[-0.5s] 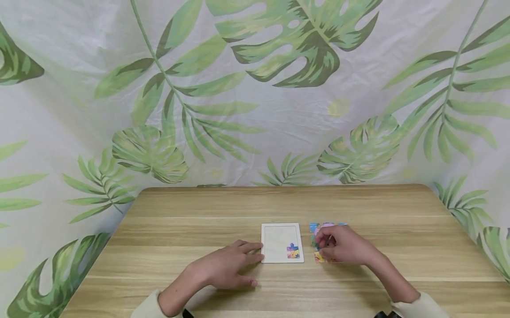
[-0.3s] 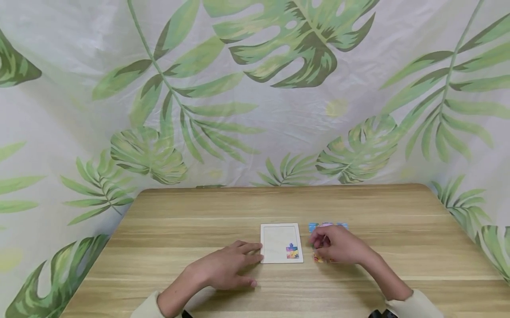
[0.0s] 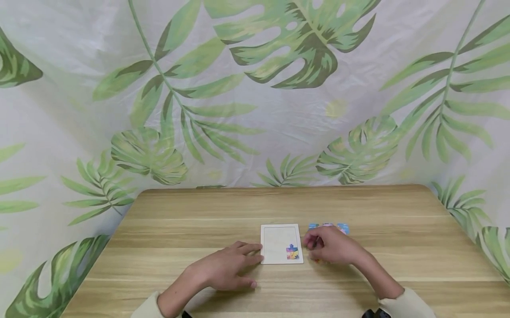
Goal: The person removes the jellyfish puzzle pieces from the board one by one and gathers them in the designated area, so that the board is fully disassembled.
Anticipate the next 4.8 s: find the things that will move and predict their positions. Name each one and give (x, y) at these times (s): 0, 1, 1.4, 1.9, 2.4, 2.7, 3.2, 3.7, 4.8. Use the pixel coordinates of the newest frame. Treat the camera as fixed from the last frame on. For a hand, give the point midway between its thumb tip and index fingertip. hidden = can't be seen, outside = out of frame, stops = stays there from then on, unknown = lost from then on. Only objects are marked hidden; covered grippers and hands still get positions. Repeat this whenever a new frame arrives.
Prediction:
blue, purple and orange corner puzzle piece: (292, 253) (292, 252) (292, 252) (293, 251) (293, 251) (299, 252) (313, 253) (330, 254) (353, 257)
right hand: (297, 250) (281, 248) (281, 248) (282, 250) (282, 248) (288, 248) (302, 250) (316, 251) (338, 253)

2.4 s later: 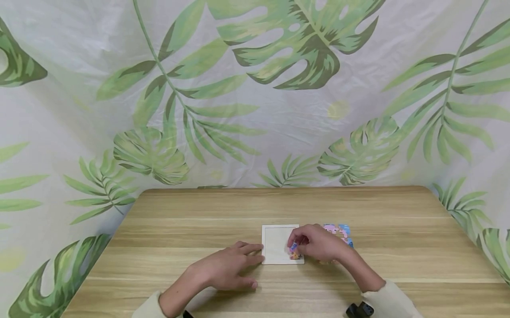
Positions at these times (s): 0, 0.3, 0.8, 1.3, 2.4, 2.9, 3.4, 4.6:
blue, purple and orange corner puzzle piece: (294, 251) (300, 253) (314, 253) (331, 254) (354, 258) stops
right hand: (283, 248) (289, 249) (303, 250) (318, 251) (339, 254) stops

